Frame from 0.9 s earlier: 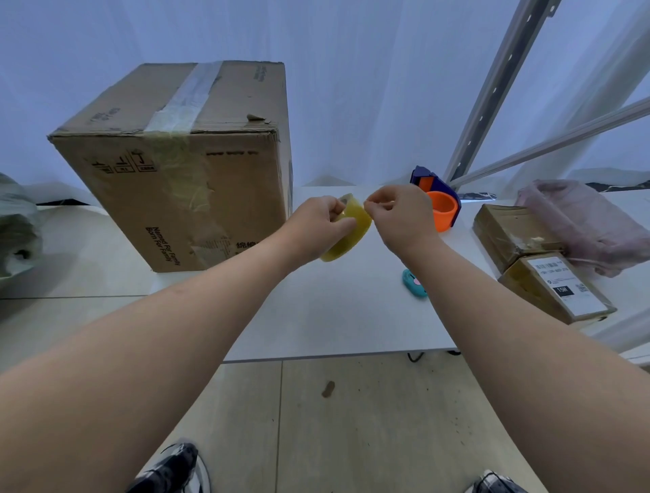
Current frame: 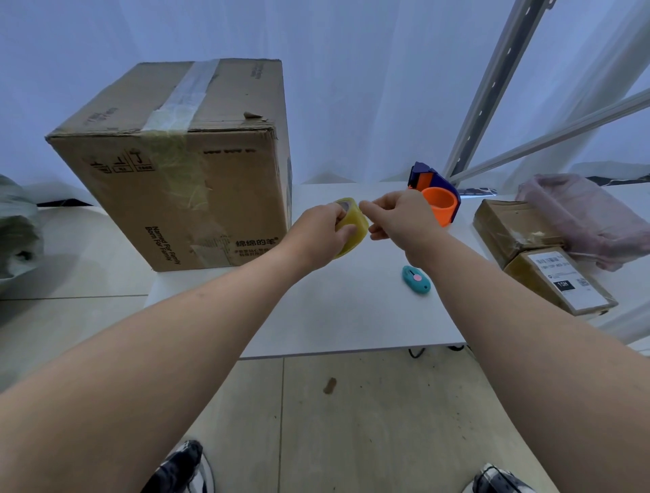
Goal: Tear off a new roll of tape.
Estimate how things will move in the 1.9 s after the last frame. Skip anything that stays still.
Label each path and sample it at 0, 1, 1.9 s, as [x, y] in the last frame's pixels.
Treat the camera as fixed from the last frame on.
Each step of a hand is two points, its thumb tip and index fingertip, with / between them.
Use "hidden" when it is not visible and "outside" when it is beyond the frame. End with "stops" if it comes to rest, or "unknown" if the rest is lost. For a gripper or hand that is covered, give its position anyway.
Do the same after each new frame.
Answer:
yellowish tape roll: [347, 226] [338, 222] [326, 198]
small teal box cutter: [416, 280] [410, 275] [383, 210]
left hand: [354, 221]/[346, 224] [357, 228]/[349, 225] [347, 208]/[337, 199]
right hand: [366, 204]/[364, 213] [397, 283]/[412, 267] [370, 210]/[391, 202]

